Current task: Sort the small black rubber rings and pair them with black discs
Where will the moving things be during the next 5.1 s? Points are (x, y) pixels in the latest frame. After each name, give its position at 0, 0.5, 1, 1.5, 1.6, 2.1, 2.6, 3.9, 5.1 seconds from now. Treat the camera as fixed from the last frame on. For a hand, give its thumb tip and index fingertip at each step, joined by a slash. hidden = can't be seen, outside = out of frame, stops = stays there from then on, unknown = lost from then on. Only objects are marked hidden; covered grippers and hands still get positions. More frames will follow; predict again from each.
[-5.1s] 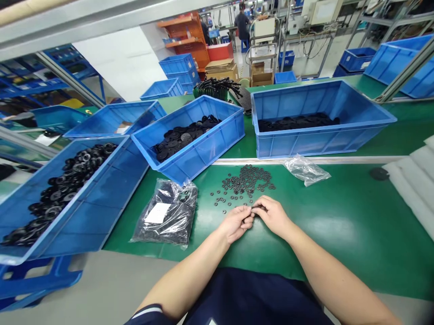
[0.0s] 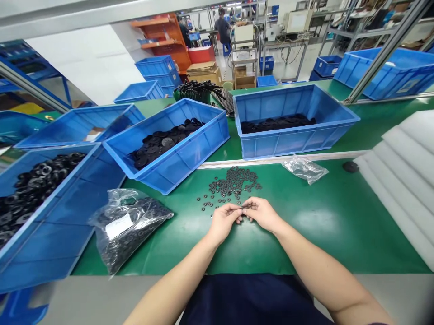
blue bin of black discs: (290, 122) (290, 122) (290, 122) (290, 122) (290, 122) (290, 122) (290, 122) (277, 112) (283, 112)
pile of small black rubber rings: (234, 183) (234, 183) (231, 183) (234, 180) (234, 180) (234, 182) (243, 182) (241, 187) (241, 187)
heap of black discs: hidden hidden hidden hidden hidden hidden hidden (283, 128) (274, 132)
left hand: (243, 210)/(241, 210) (190, 205)/(190, 205) (226, 214)/(210, 188) (228, 215)/(221, 189) (228, 214)/(220, 188) (222, 202)/(211, 178) (243, 193)/(235, 170) (278, 151)/(262, 127) unknown
right hand: (243, 210)/(244, 208) (258, 191)/(262, 183) (234, 200)/(234, 187) (223, 208)/(223, 191) (224, 207)/(223, 192) (228, 198)/(230, 183) (264, 160)/(266, 137) (290, 137)/(304, 130) (265, 118)/(267, 126)

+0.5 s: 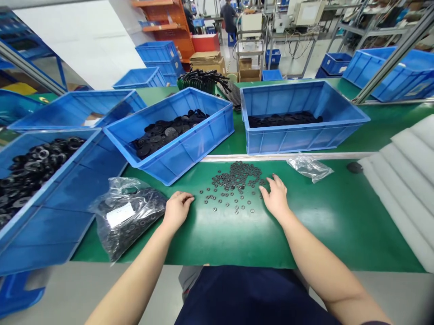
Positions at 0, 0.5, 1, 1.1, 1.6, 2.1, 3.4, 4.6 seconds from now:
blue bin of black discs: (298, 117) (298, 117) (298, 117) (298, 117) (298, 117) (298, 117) (286, 106) (294, 107)
pile of small black rubber rings: (237, 178) (234, 177) (237, 174) (237, 174) (236, 176) (246, 176) (244, 181) (244, 181)
heap of black discs: hidden hidden hidden hidden hidden hidden (291, 124) (282, 127)
left hand: (193, 196)/(192, 196) (228, 207)/(214, 181) (231, 208)/(224, 182) (231, 207)/(224, 181) (225, 195)/(214, 171) (247, 187)/(240, 163) (284, 147)/(270, 122) unknown
right hand: (262, 186)/(266, 178) (237, 193)/(237, 181) (226, 201)/(226, 184) (227, 200)/(226, 185) (231, 192)/(234, 177) (271, 155)/(275, 132) (298, 133)/(312, 127) (274, 112)/(274, 120)

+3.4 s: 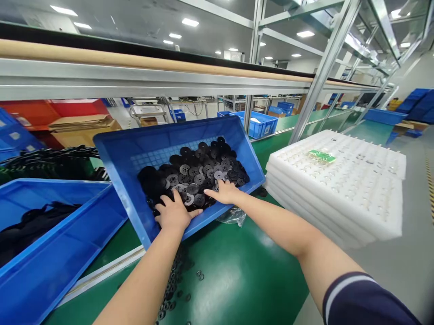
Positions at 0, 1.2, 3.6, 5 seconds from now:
blue bin of black discs: (183, 173) (190, 172) (187, 189) (187, 189)
heap of black discs: (197, 185) (188, 192) outside outside
right hand: (206, 193)/(219, 178) (173, 182)/(180, 186) unknown

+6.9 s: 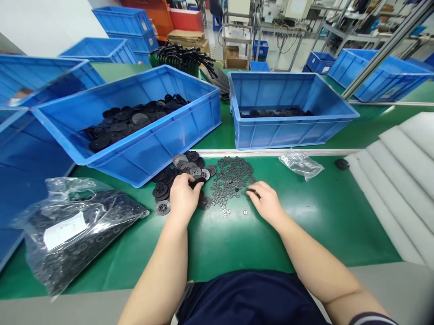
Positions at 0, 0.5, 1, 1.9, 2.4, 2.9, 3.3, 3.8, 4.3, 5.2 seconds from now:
small stack of black discs: (195, 183) (233, 196) (223, 190) (226, 188) (228, 186) (231, 197) (203, 177) (205, 177) (182, 173) (230, 193)
left hand: (202, 183)/(196, 181) (235, 192)/(235, 190) (226, 188)/(222, 188) unknown
right hand: (249, 192)/(246, 190) (236, 200)/(231, 198) (244, 196)/(239, 191) (245, 199)/(246, 196) (236, 193)/(238, 188) (235, 196)/(235, 193) (243, 217)/(245, 207) (244, 210)/(244, 209) (245, 200)/(242, 197) (231, 197)/(230, 194)

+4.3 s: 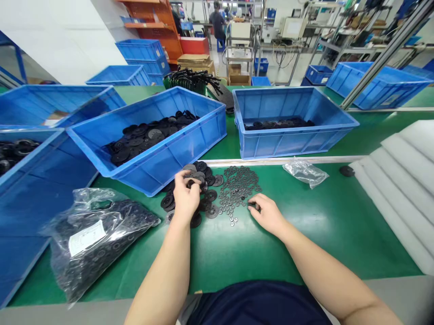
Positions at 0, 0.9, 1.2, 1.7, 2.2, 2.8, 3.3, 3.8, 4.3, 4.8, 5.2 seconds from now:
small stack of black discs: (192, 182) (237, 201) (241, 201) (235, 204) (213, 187) (201, 183) (198, 183) (236, 202) (238, 204) (139, 135) hidden
left hand: (197, 184)/(194, 175) (242, 201)/(238, 210) (243, 201)/(242, 212) (240, 202)/(239, 208) (216, 184)/(217, 192) (205, 180)/(206, 182) (206, 185)/(199, 179) (234, 195)/(233, 201) (243, 202)/(239, 201) (145, 135)/(136, 135) (190, 173)/(185, 163)
right hand: (251, 208)/(248, 205) (238, 205)/(237, 202) (241, 204)/(239, 204) (242, 206)/(238, 203) (250, 204)/(249, 201) (250, 203)/(249, 200) (251, 203)/(249, 203) (245, 204)/(240, 200) (246, 205)/(239, 201) (247, 206)/(246, 204) (245, 206)/(245, 206)

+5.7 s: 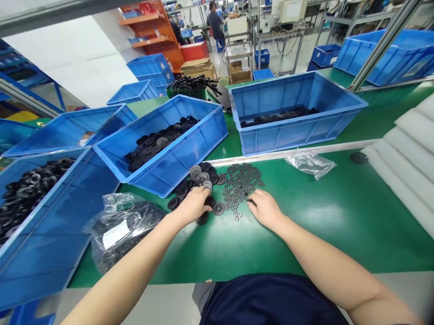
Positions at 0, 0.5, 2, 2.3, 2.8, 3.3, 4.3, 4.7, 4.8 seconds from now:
small stack of black discs: (208, 202) (234, 211) (220, 208) (229, 215) (232, 219) (174, 214) (232, 218) (230, 221) (228, 221)
left hand: (210, 207)/(211, 198) (236, 205)/(237, 203) (223, 212)/(219, 206) (229, 213)/(227, 210) (235, 218)/(229, 218) (181, 209)/(178, 209) (235, 213)/(239, 221) (233, 219)/(235, 223) (232, 220)/(235, 223)
right hand: (249, 203)/(248, 202) (240, 213)/(237, 213) (237, 222)/(238, 222) (238, 217)/(236, 216) (236, 220)/(233, 218) (242, 217)/(242, 215) (237, 218)/(232, 217) (234, 222)/(230, 225) (233, 223)/(229, 227)

